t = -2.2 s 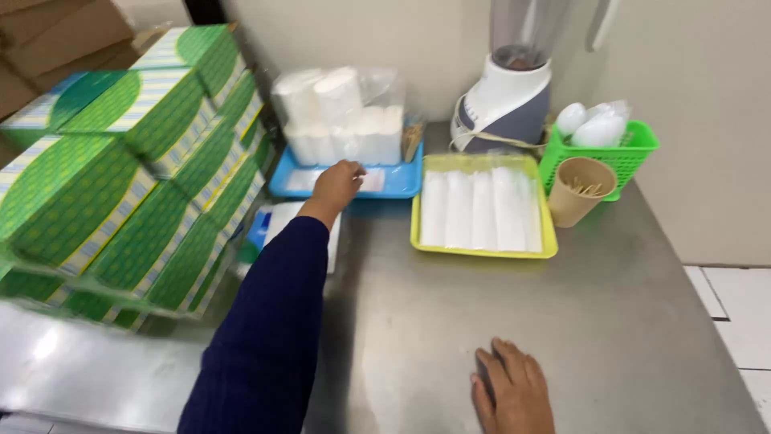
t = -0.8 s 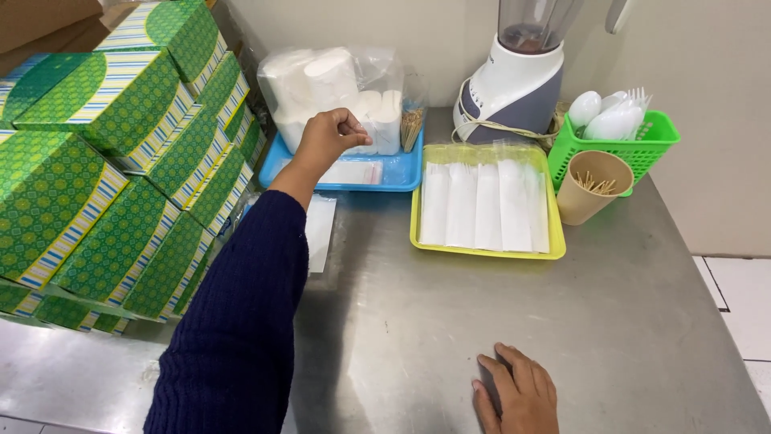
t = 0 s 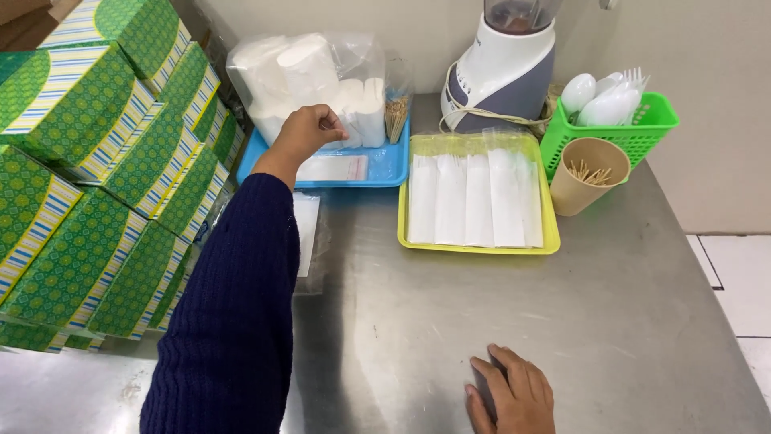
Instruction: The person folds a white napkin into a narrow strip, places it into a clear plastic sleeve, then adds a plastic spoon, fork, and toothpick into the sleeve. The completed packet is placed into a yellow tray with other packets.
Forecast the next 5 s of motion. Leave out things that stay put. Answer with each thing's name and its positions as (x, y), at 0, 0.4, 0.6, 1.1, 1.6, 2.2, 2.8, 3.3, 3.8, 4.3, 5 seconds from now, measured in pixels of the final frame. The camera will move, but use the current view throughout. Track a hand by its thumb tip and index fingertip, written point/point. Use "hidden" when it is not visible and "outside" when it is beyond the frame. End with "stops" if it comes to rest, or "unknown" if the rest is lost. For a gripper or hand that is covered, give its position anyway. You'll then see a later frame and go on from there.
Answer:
white paper napkin: (305, 231) (305, 231) (305, 231) (305, 231) (305, 231) (254, 247) (452, 428) outside outside outside outside
clear plastic sleeve: (323, 139) (324, 140) (324, 145) (315, 158) (311, 169) stops
left hand: (346, 135)/(337, 133) (347, 137)/(346, 139) (352, 146)/(342, 144) (323, 151)/(321, 129) (346, 165)/(324, 179) (301, 230)/(294, 222) (385, 318)/(410, 308) (395, 340)/(383, 312) (404, 400)/(403, 386) outside/(363, 349) (331, 406)/(332, 386)
right hand: (471, 388)/(474, 363) (469, 387)/(472, 362) (470, 388)/(473, 362) (469, 389)/(472, 362) (472, 387)/(473, 361) (474, 387)/(473, 359) (484, 383)/(479, 346) (494, 381)/(492, 360) (510, 390)/(516, 374) outside (678, 428)/(688, 404)

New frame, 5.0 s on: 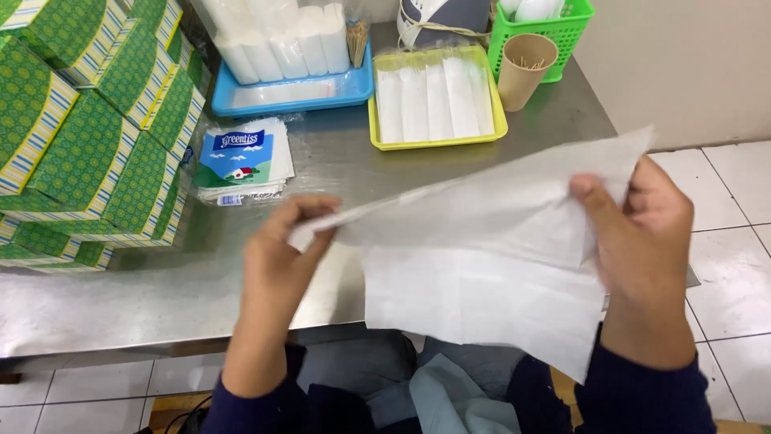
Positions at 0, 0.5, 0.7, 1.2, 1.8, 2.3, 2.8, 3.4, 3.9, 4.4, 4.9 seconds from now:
white paper napkin: (482, 251) (434, 229) (433, 232) (426, 228) (429, 238) (429, 237) (428, 255) (463, 265) (446, 217) (435, 217) (436, 231)
left hand: (336, 230)/(335, 209) (350, 192)/(338, 172) (353, 198)/(343, 173) (399, 234)/(398, 199) (382, 255)/(378, 216) (396, 278)/(395, 237) (359, 338)/(387, 321) (354, 185)/(346, 164) (361, 188)/(354, 160) (393, 222)/(387, 187) (408, 257)/(402, 216)
right hand: (577, 176)/(586, 169) (480, 173)/(495, 171) (476, 183)/(490, 174) (416, 242)/(414, 201) (457, 250)/(457, 209) (454, 282)/(451, 236) (519, 317)/(502, 303) (524, 161)/(535, 152) (480, 174)/(486, 149) (451, 221)/(448, 182) (443, 267)/(439, 222)

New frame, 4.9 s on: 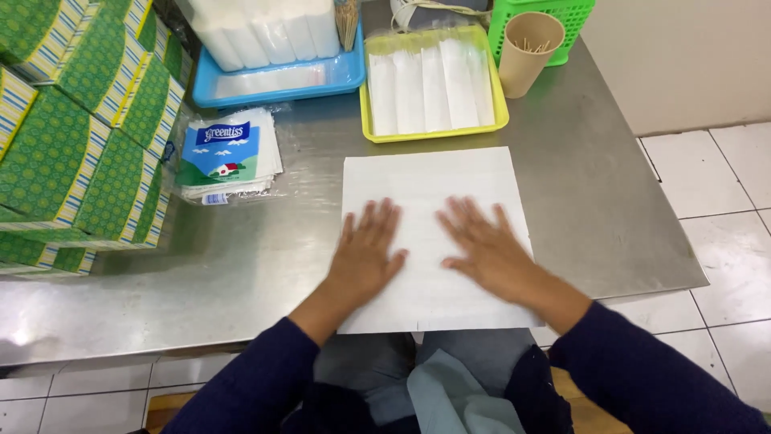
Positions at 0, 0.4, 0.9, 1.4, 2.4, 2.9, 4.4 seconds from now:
left hand: (405, 253)/(397, 210) (406, 255)/(397, 210) (371, 252)/(355, 213) (360, 254)/(342, 218) (386, 216)/(377, 180) (390, 226)/(381, 188) (359, 192)/(347, 163)
right hand: (441, 263)/(437, 215) (439, 275)/(441, 225) (491, 251)/(505, 207) (502, 246)/(517, 206) (456, 204)/(456, 168) (446, 225)/(444, 184) (484, 173)/(497, 156)

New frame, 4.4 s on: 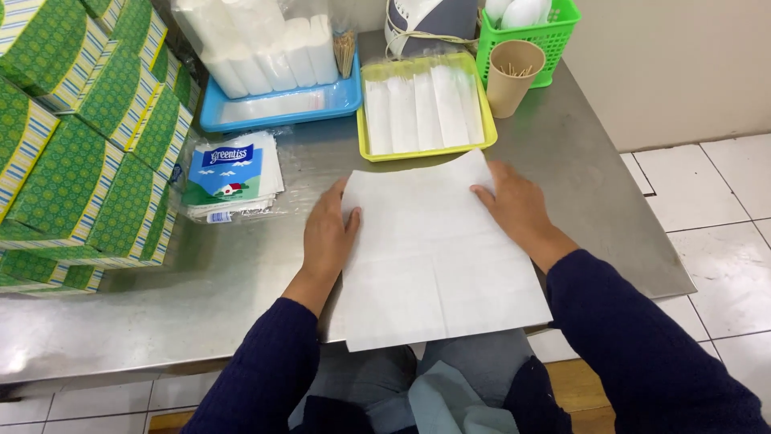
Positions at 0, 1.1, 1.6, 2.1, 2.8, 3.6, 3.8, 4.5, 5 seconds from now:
left hand: (357, 207)/(345, 179) (378, 260)/(371, 219) (397, 292)/(395, 248) (380, 361)/(387, 296) (360, 258)/(356, 250) (358, 254)/(333, 232) (405, 273)/(405, 231) (421, 270)/(412, 235) (423, 286)/(418, 241)
right hand: (476, 187)/(488, 171) (469, 244)/(464, 203) (459, 294)/(451, 247) (520, 333)/(488, 286) (506, 239)/(511, 238) (496, 235)/(519, 229) (445, 258)/(445, 234) (422, 263)/(418, 231) (459, 256)/(466, 223)

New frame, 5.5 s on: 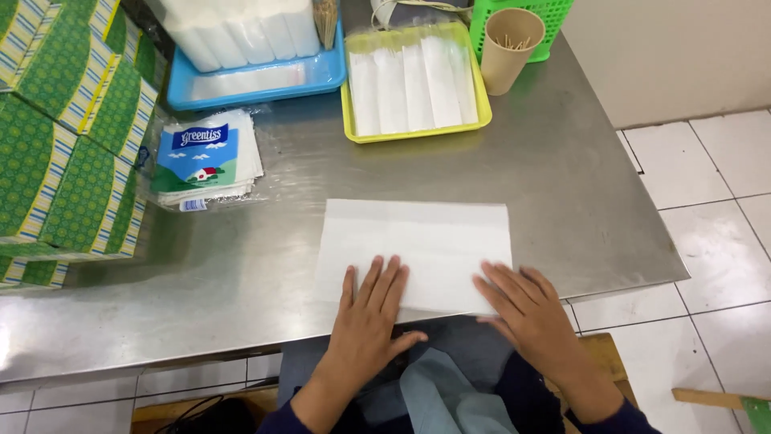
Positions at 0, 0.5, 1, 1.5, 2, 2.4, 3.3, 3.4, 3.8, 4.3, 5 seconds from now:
white paper napkin: (416, 256) (508, 291) (440, 257) (435, 250) (437, 252) (442, 251) (448, 250) (447, 252) (444, 234) (440, 226) (439, 222)
left hand: (427, 337)/(405, 268) (428, 358)/(430, 369) (406, 329)/(422, 335) (406, 327)/(423, 331) (404, 326)/(421, 324) (405, 325)/(419, 321) (410, 328)/(425, 315) (405, 330)/(423, 316) (405, 319)/(418, 294) (403, 295)/(397, 295) (403, 298)/(397, 286)
right hand: (478, 316)/(475, 279) (515, 202)/(522, 191) (418, 177)/(400, 150) (397, 290)/(368, 233) (401, 281)/(367, 223) (421, 247)/(401, 198) (481, 329)/(459, 316) (483, 324)/(469, 312) (479, 302)/(465, 291) (493, 275)/(508, 283) (482, 266)/(503, 243)

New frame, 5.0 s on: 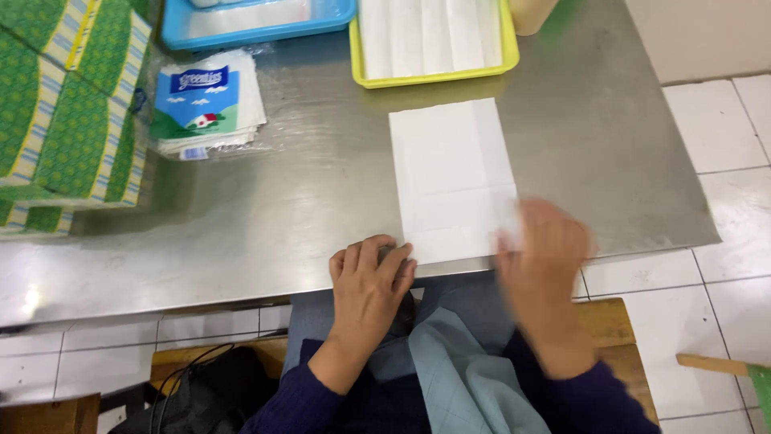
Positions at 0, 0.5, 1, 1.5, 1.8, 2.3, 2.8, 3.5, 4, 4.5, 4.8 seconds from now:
white paper napkin: (453, 183) (454, 184) (457, 187) (449, 193) (454, 203) (458, 189) (458, 186) (442, 195) (444, 198) (442, 219) (443, 216)
left hand: (412, 262)/(406, 250) (431, 276)/(433, 249) (448, 301)/(445, 254) (432, 288)/(435, 253) (402, 278)/(423, 258) (411, 243)/(402, 215) (416, 245)/(424, 231) (451, 295)/(435, 234) (447, 301)/(434, 237) (424, 287)/(427, 258) (393, 269)/(408, 246)
right hand: (496, 232)/(521, 208) (482, 290)/(513, 225) (418, 219)/(391, 161) (441, 291)/(411, 211) (515, 274)/(493, 258) (511, 236)/(521, 204) (502, 238)/(492, 204) (457, 283)/(472, 220) (403, 193)/(380, 140) (454, 309)/(429, 255) (523, 262)/(499, 246)

